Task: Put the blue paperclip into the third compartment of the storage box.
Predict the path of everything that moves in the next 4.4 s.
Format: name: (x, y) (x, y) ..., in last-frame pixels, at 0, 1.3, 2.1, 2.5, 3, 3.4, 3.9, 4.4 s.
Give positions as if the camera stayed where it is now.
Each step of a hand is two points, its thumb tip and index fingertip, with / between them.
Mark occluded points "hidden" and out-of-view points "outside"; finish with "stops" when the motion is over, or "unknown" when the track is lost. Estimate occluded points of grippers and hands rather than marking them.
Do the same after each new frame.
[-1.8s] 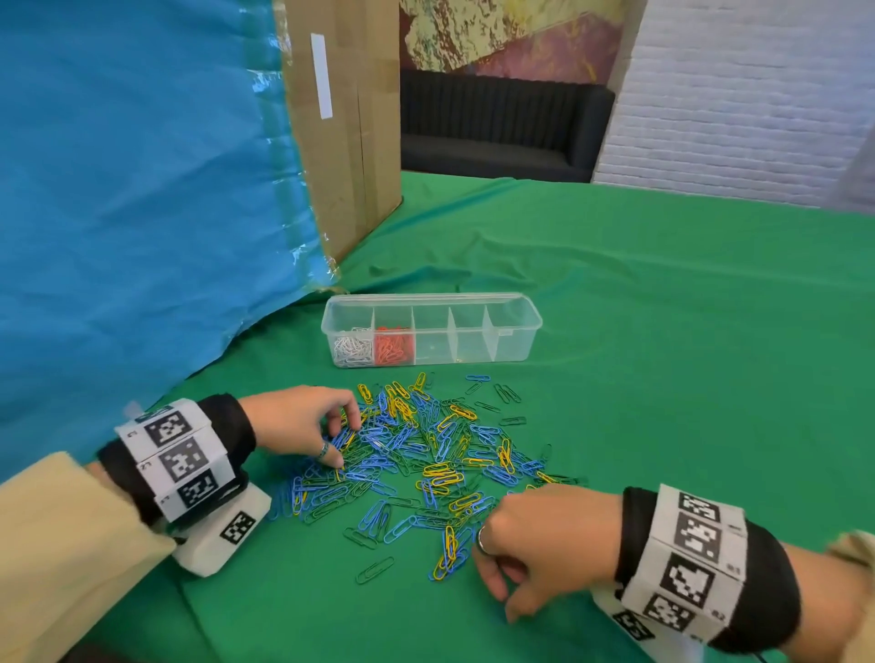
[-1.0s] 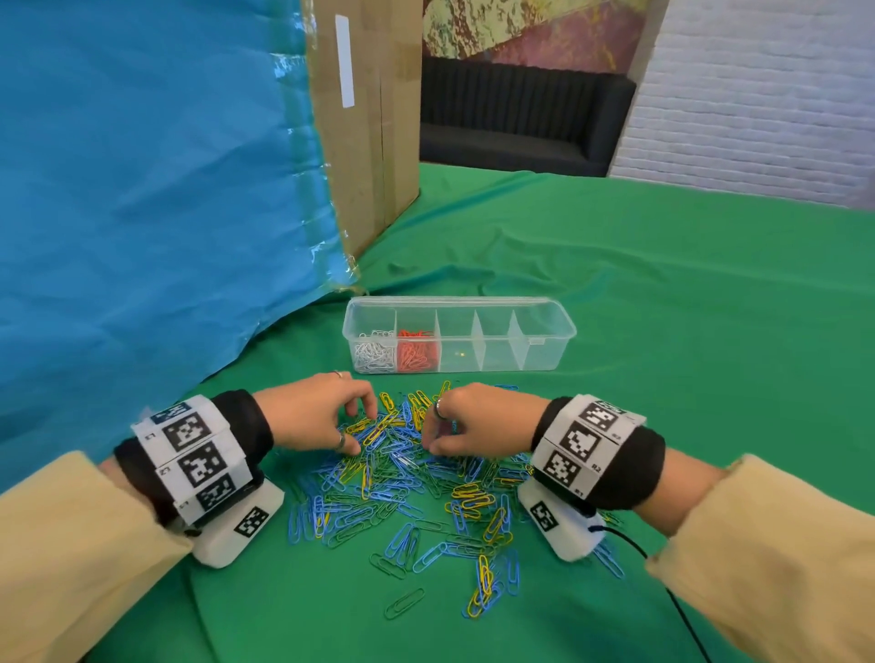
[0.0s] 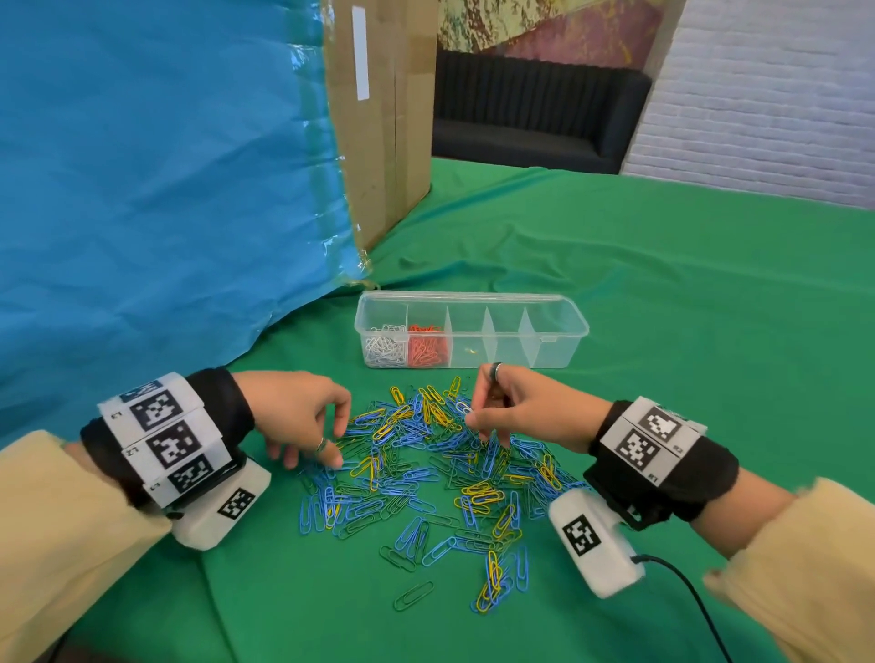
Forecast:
white paperclip: (463, 409) (570, 405) hidden hidden hidden hidden hidden hidden
left hand: (346, 466)/(340, 436) (446, 408)/(447, 401) (395, 357)/(410, 307) (378, 371)/(394, 318) (360, 335)/(370, 329) (377, 334)/(387, 326) (380, 401)/(416, 402) (380, 424)/(392, 400)
right hand: (461, 418)/(476, 411) (567, 397)/(564, 390) (515, 389)/(518, 398) (442, 300)/(432, 301) (397, 312)/(402, 306) (490, 311)/(486, 318) (524, 439)/(521, 434) (436, 461)/(415, 423)

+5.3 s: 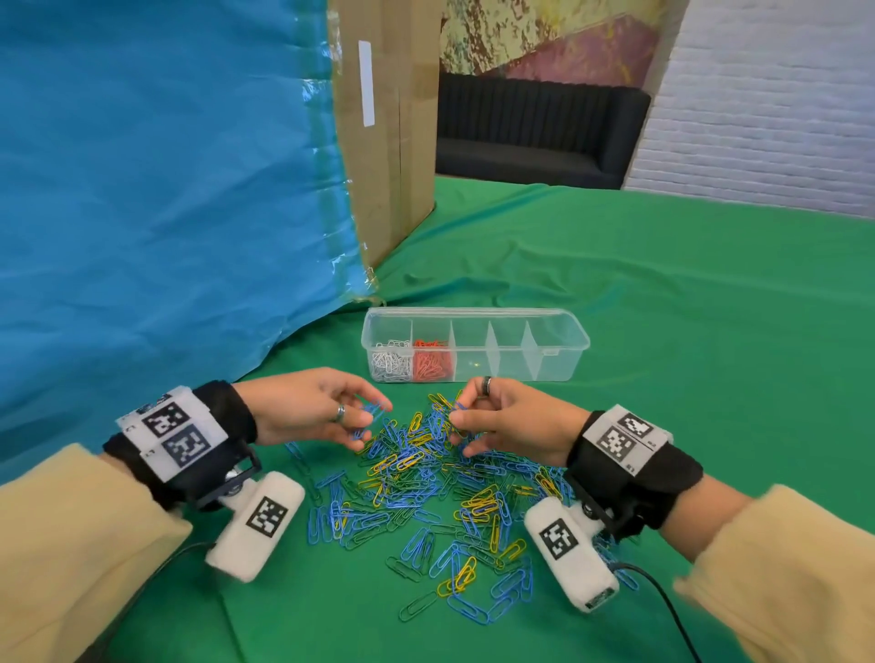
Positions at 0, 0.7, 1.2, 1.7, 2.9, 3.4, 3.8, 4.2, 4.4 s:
bunch of blue paperclips: (369, 414) (368, 408) hidden hidden (330, 384) (324, 396) (318, 406) (313, 417) (318, 418)
bunch of blue paperclips: (458, 414) (448, 417) (447, 411) (479, 367) hidden hidden (463, 395) stops
left hand: (370, 421)/(388, 412) (370, 387)/(398, 392) (384, 406)/(399, 419) (380, 438)/(381, 423) (359, 367)/(351, 380) (313, 446)/(319, 428) (319, 440)/(298, 428) (344, 408)/(339, 410) (368, 464)/(356, 482)
right hand: (450, 418)/(463, 409) (445, 404)/(436, 407) (442, 404)/(445, 397) (474, 353)/(477, 348) (389, 443)/(407, 432) (417, 398)/(431, 399) (434, 369)/(448, 390) (434, 366)/(451, 390) (427, 393)/(441, 413)

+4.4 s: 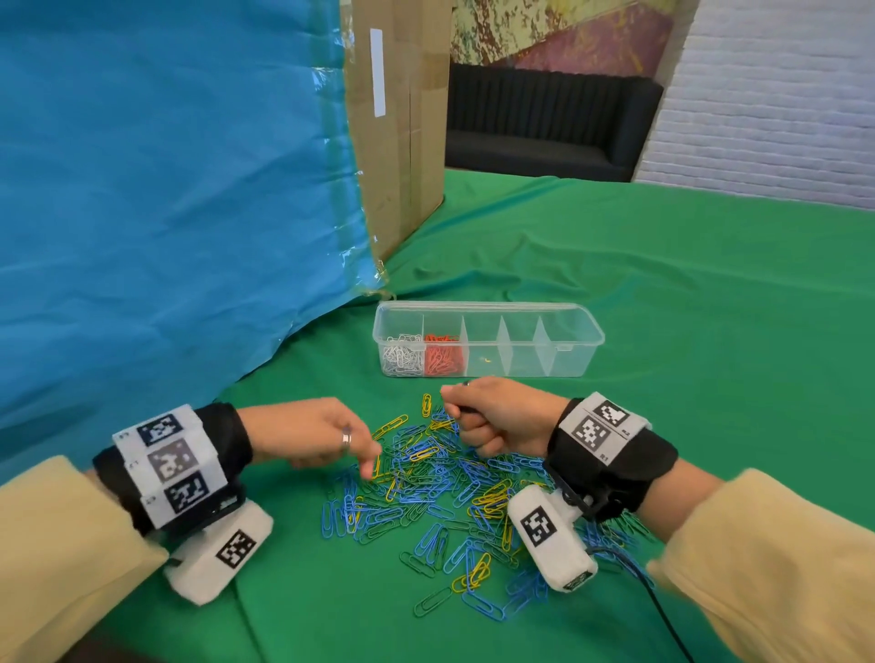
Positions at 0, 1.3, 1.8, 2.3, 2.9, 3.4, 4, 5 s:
bunch of blue paperclips: (331, 412) (366, 420) (376, 386) (422, 324) (467, 331) (468, 364) stops
bunch of blue paperclips: (475, 391) (482, 412) (507, 393) (507, 311) (530, 323) (515, 325) (482, 354) (482, 354)
left hand: (381, 458)/(370, 477) (377, 428)/(359, 426) (412, 366)/(400, 367) (459, 289)/(449, 293) (468, 282)/(485, 311) (488, 299)/(497, 298) (451, 352)/(459, 344) (415, 343)/(438, 346)
right hand: (439, 387)/(454, 408) (466, 385)/(474, 399) (488, 363)/(495, 379) (496, 285)/(495, 294) (529, 322)/(519, 319) (508, 336)/(506, 329) (511, 334)/(511, 325) (530, 389)/(515, 389)

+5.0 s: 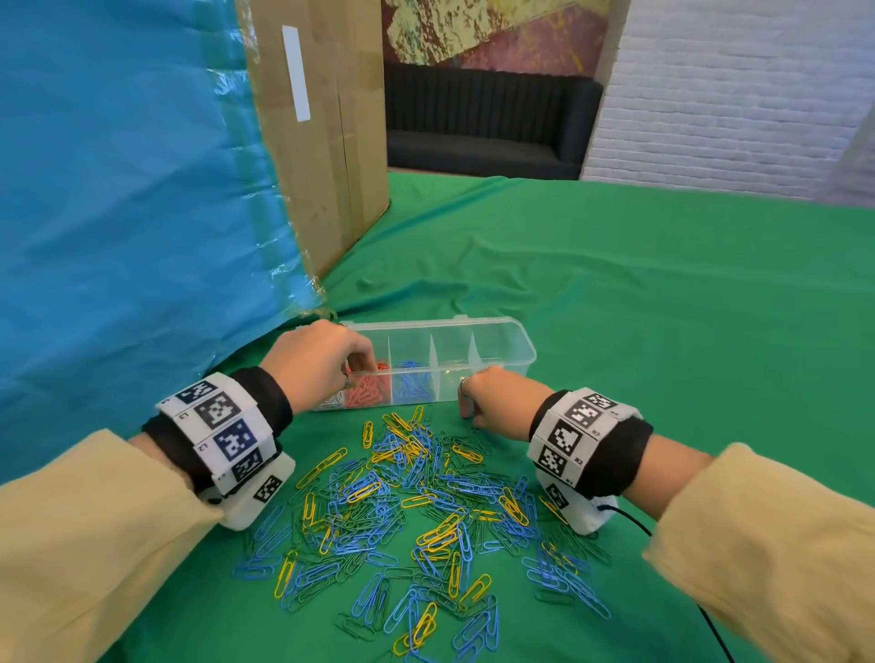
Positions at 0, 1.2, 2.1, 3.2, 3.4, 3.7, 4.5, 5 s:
bunch of blue paperclips: hidden hidden hidden (342, 389) (333, 391) (324, 406) (316, 398) (331, 399)
left hand: (351, 369)/(377, 370) (402, 461)/(429, 451) (385, 417)/(403, 426) (360, 373)/(353, 383) (344, 382)/(352, 370) (332, 399)/(358, 355) (336, 370)/(349, 354) (390, 440)/(397, 431)
right hand: (479, 406)/(465, 407) (467, 476)/(473, 465) (449, 456)/(445, 455) (482, 500)/(494, 481) (485, 487)/(494, 479) (482, 426)/(477, 418) (425, 422)/(441, 421) (445, 411)/(450, 422)

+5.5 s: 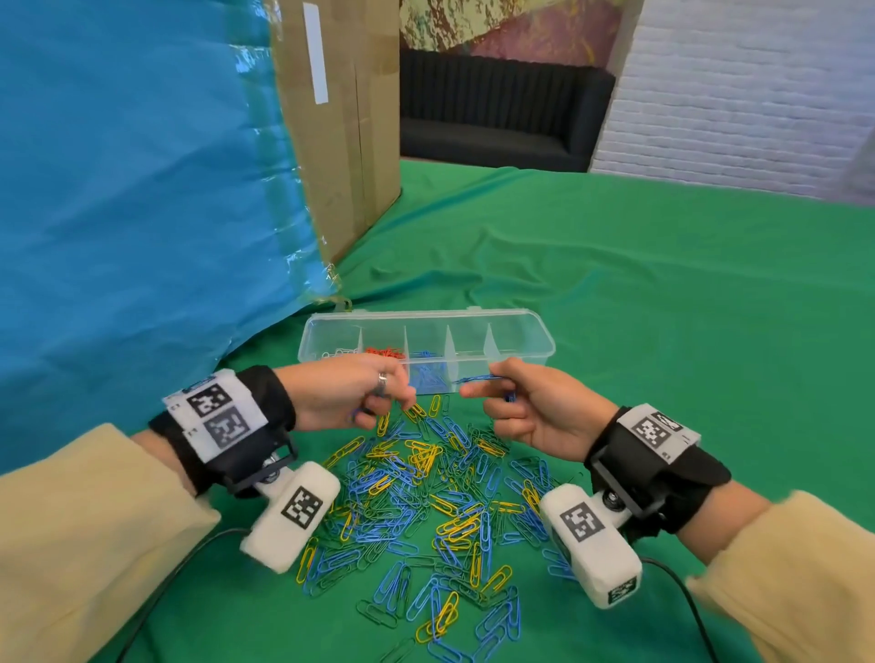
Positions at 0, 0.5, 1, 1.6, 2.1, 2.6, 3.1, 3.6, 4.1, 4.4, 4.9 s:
bunch of blue paperclips: (367, 389) (381, 391) (379, 398) (376, 408) (330, 396) hidden hidden hidden (328, 402) (348, 380) (428, 372)
bunch of blue paperclips: (481, 381) hidden hidden (480, 396) hidden hidden hidden (494, 410) (502, 398) (506, 391) (514, 379)
left hand: (413, 395)/(404, 388) (410, 370)/(397, 383) (414, 436)/(404, 426) (407, 391)/(400, 394) (371, 362)/(356, 376) (374, 454)/(368, 444) (374, 445)/(371, 435) (378, 416)/(368, 429) (367, 397)/(363, 387) (377, 368)/(391, 358) (403, 285)/(418, 326)
right hand: (488, 370)/(513, 381) (469, 382)/(492, 381) (444, 427)/(466, 421) (469, 390)/(482, 391) (446, 381)/(451, 392) (421, 434)/(446, 425) (433, 434)/(474, 427) (471, 394)/(482, 405) (436, 413)/(440, 430) (429, 433)/(455, 434) (491, 365)/(503, 371)

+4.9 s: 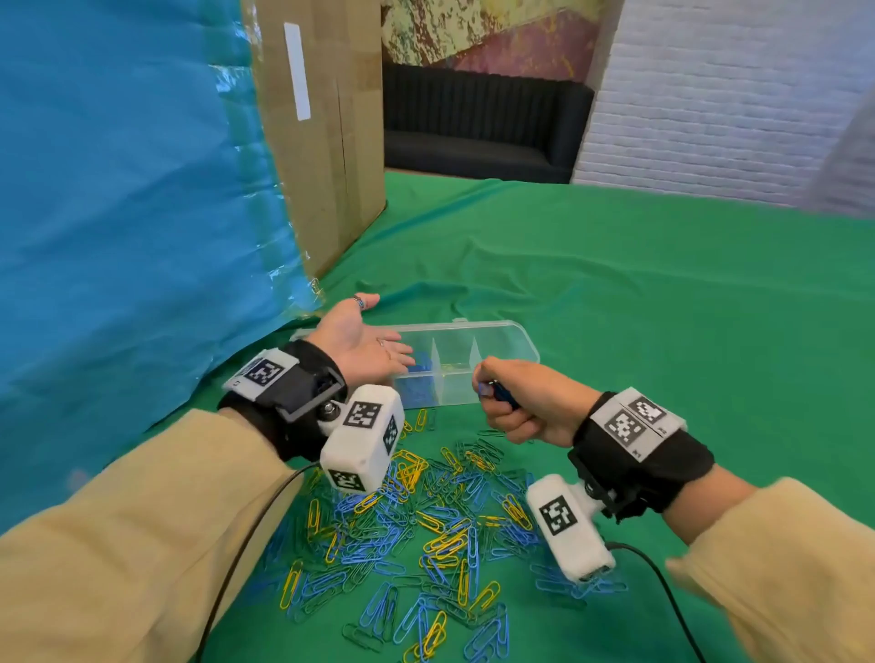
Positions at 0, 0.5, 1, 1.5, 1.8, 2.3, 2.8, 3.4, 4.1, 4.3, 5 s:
bunch of blue paperclips: (499, 392) (486, 384) (427, 373) (415, 386) (415, 386) hidden hidden hidden hidden hidden hidden
left hand: (388, 300)/(404, 340) (338, 372)/(362, 383) (351, 390)/(371, 403) (347, 389)/(370, 405) (351, 388)/(374, 404) (348, 387)/(373, 403) (341, 389)/(367, 406) stops
right hand: (476, 379)/(488, 385) (475, 365)/(487, 369) (417, 342)/(420, 348) (422, 343)/(406, 345) (431, 352)/(414, 358) (420, 359)/(403, 366) (427, 377)/(433, 372) (432, 387)/(421, 389) (426, 369)/(426, 365) (422, 365)/(426, 362) (420, 364)/(431, 359)

